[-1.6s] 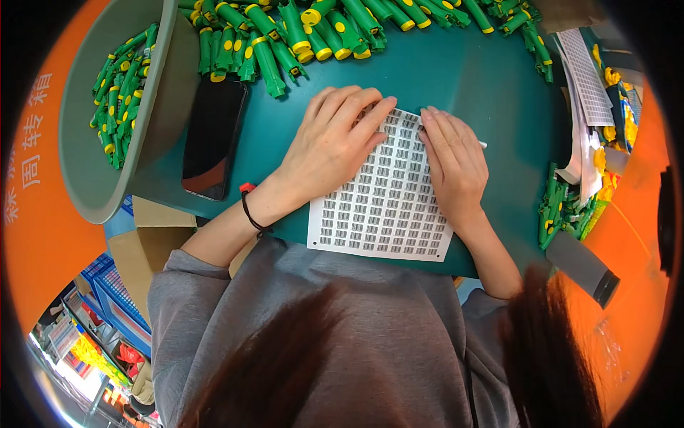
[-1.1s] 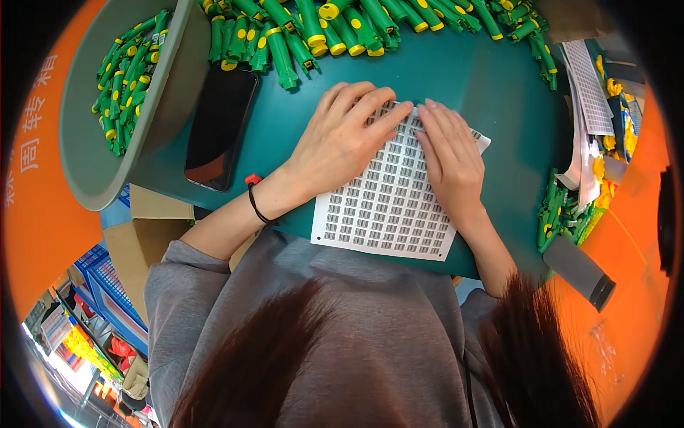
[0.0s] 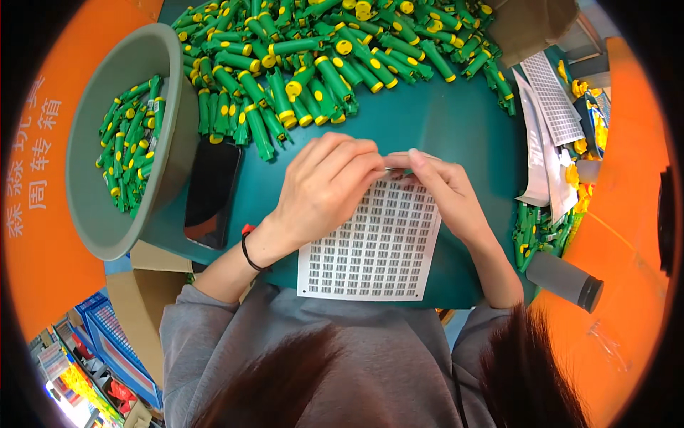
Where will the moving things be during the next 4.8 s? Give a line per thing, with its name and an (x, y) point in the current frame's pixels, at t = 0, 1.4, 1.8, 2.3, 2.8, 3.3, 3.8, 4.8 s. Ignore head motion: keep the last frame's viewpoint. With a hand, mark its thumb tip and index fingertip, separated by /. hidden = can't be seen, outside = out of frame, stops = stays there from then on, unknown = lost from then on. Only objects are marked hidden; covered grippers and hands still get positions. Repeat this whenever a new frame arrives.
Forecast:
green toy tube with yellow cap: (438, 61) (401, 194) (403, 197) (390, 201) hidden hidden hidden hidden
green toy tube with yellow cap: hidden hidden hidden hidden hidden (408, 63) (407, 74) (402, 201)
small barcode sticker: (389, 170) (424, 205) (426, 207) hidden hidden hidden hidden hidden
left hand: (372, 174)/(375, 164) (412, 204)/(407, 197) (411, 205)/(405, 195) (409, 202)/(405, 198) (384, 196)/(392, 177) (370, 187)/(384, 180) (377, 183)/(379, 176) (400, 203)/(397, 192)
right hand: (412, 155)/(386, 157) (419, 220)/(428, 190) (422, 220)/(430, 191) (412, 222)/(422, 180) (429, 186)/(430, 183) (434, 97)/(441, 82) (415, 73)/(396, 62) (420, 214)/(425, 183)

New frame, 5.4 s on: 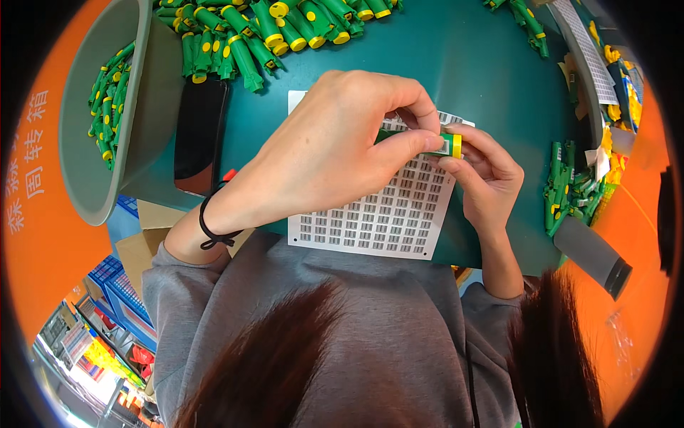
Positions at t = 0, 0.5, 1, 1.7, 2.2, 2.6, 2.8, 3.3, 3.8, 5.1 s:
green toy tube with yellow cap: hidden hidden outside outside outside outside (428, 70) (428, 121) (430, 129) (422, 134)
small barcode sticker: hidden hidden hidden hidden hidden (412, 107) (414, 103) (449, 122) (452, 139) (449, 138)
left hand: (425, 142)/(420, 131) (434, 141)/(427, 135) (93, 69)/(81, 62) (403, 123)/(408, 109) (405, 117)/(408, 109) (399, 107)/(396, 97) (397, 101)/(395, 89) (431, 117)/(429, 106) (435, 133)/(435, 120) (437, 141)/(434, 123)
right hand: (437, 166)/(446, 122) (435, 168)/(446, 126) (453, 125)/(454, 109) (444, 123)/(446, 119) (453, 108)/(452, 105) (443, 14)/outside (448, 95)/(451, 62) (452, 146)/(457, 111) (446, 157)/(460, 119) (445, 159)/(457, 120)

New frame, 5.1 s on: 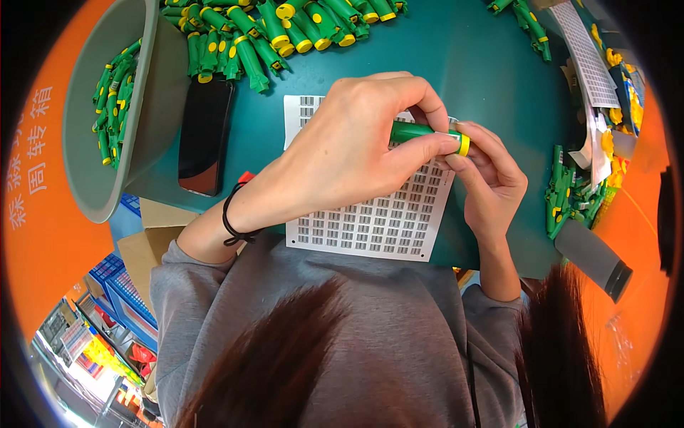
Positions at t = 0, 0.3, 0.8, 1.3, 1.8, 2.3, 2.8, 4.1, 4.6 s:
small barcode sticker: (451, 140) (454, 139) (450, 140) (446, 139) (440, 140) (440, 141) (434, 143) hidden hidden
left hand: (440, 144)/(437, 125) (432, 128)/(434, 115) (426, 129)/(425, 119) (427, 127)/(424, 116) (421, 131)/(418, 120) (417, 132)/(415, 122) (418, 136)/(413, 123) (421, 134)/(428, 114) (410, 130)/(414, 119)
right hand: (447, 162)/(459, 123) (454, 159)/(463, 120) (449, 158)/(458, 119) (445, 161)/(453, 123) (444, 160)/(453, 121) (442, 162)/(450, 121) (440, 162)/(443, 123) (455, 132)/(452, 130) (448, 63)/(443, 50)

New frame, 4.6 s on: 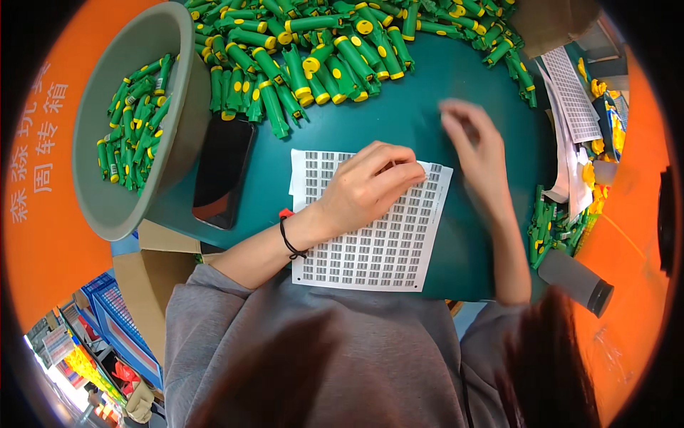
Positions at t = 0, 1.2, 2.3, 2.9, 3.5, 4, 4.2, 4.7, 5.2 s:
white barcode label sheet: (367, 223) (379, 232) (379, 232) (370, 225) (363, 228) stops
green toy tube with yellow cap: hidden (437, 187) (436, 191) (117, 109) hidden hidden hidden hidden hidden
green toy tube with yellow cap: hidden (415, 79) (415, 79) (415, 79) (415, 79) (415, 79) (415, 79) (412, 77) (433, 174)
small barcode sticker: (424, 171) (454, 195) (453, 196) hidden hidden hidden hidden hidden hidden
small barcode sticker: hidden hidden hidden (440, 170) (431, 175) (430, 174) (427, 170) (424, 145) (440, 184)
left hand: (412, 182)/(418, 174) (433, 191)/(438, 176) (444, 192)/(439, 183) (140, 105)/(150, 88) (427, 176)/(423, 165) (423, 174)/(421, 163) (423, 174)/(420, 164) (407, 145)/(407, 136) (421, 180)/(422, 172)
right hand: (448, 120)/(444, 107) (445, 204)/(456, 173) (445, 209)/(457, 179) (454, 184)/(459, 165) (444, 188)/(447, 186) (443, 187)/(445, 184) (443, 188)/(446, 185) (444, 116)/(416, 91) (449, 188)/(453, 158)

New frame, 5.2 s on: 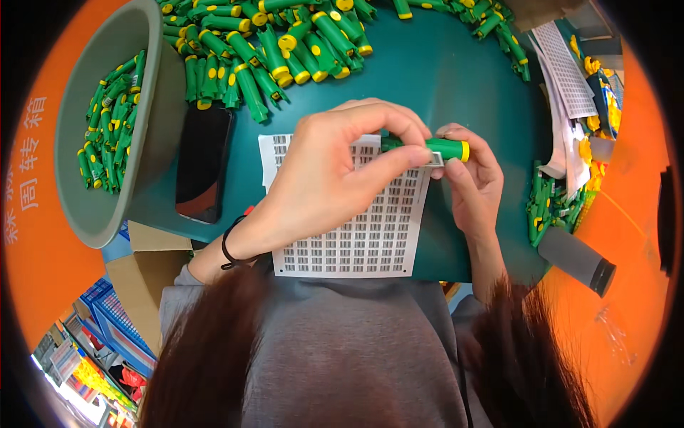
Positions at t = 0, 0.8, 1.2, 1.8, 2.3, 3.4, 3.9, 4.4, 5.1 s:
white barcode label sheet: (346, 209) (346, 209) (346, 209) (346, 209) (355, 208) (363, 211) (375, 197) stops
green toy tube with yellow cap: (425, 149) (426, 168) (423, 169) (127, 79) hidden hidden hidden hidden hidden
pile of green and yellow toy tubes: (278, 37) (278, 37) (278, 37) (278, 37) (278, 37) outside outside (329, 14) (319, 27)
left hand: (413, 155)/(413, 146) (421, 167)/(419, 155) (435, 168)/(424, 162) (111, 100)/(125, 78) (336, 148)/(345, 129) (340, 140)/(339, 134) (329, 139)/(326, 130) (340, 150)/(335, 135) (338, 159)/(332, 144)
right hand: (443, 163)/(446, 131) (437, 185)/(447, 151) (437, 186)/(444, 151) (445, 151)/(451, 125) (438, 147)/(436, 143) outside outside outside outside

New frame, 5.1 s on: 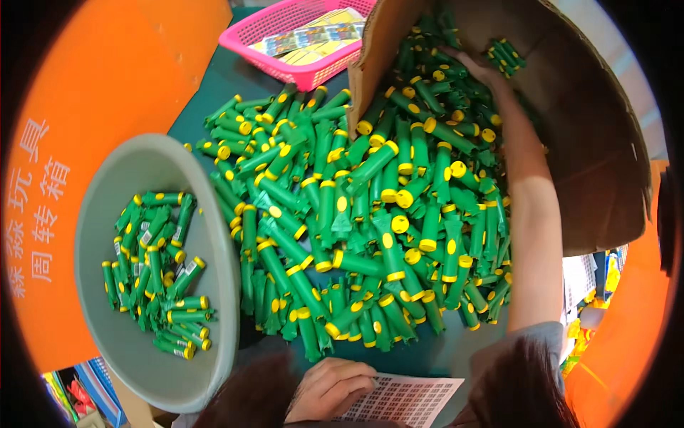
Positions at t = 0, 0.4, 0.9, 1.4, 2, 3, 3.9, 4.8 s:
green toy tube with yellow cap: hidden hidden hidden (489, 311) (429, 406) (438, 419) (419, 414) (422, 409)
small barcode sticker: hidden hidden (368, 356) (371, 349) (434, 395) hidden (428, 423) (431, 410)
pile of green and yellow toy tubes: (363, 203) (384, 205) (389, 207) (401, 332) stops
left hand: (368, 385)/(369, 383) (369, 368)/(368, 370) (359, 355)/(360, 355) (362, 350)/(361, 348) (422, 416)/(425, 395) (433, 424)/(452, 420) (423, 425)/(425, 417) (428, 414)/(428, 408)
right hand: (446, 51)/(444, 43) (435, 90)/(433, 84) (443, 100)/(438, 98) (504, 330)/(498, 321) (434, 407)/(442, 390) (469, 384)/(444, 358) (427, 413)/(439, 394) (427, 414)/(439, 394)

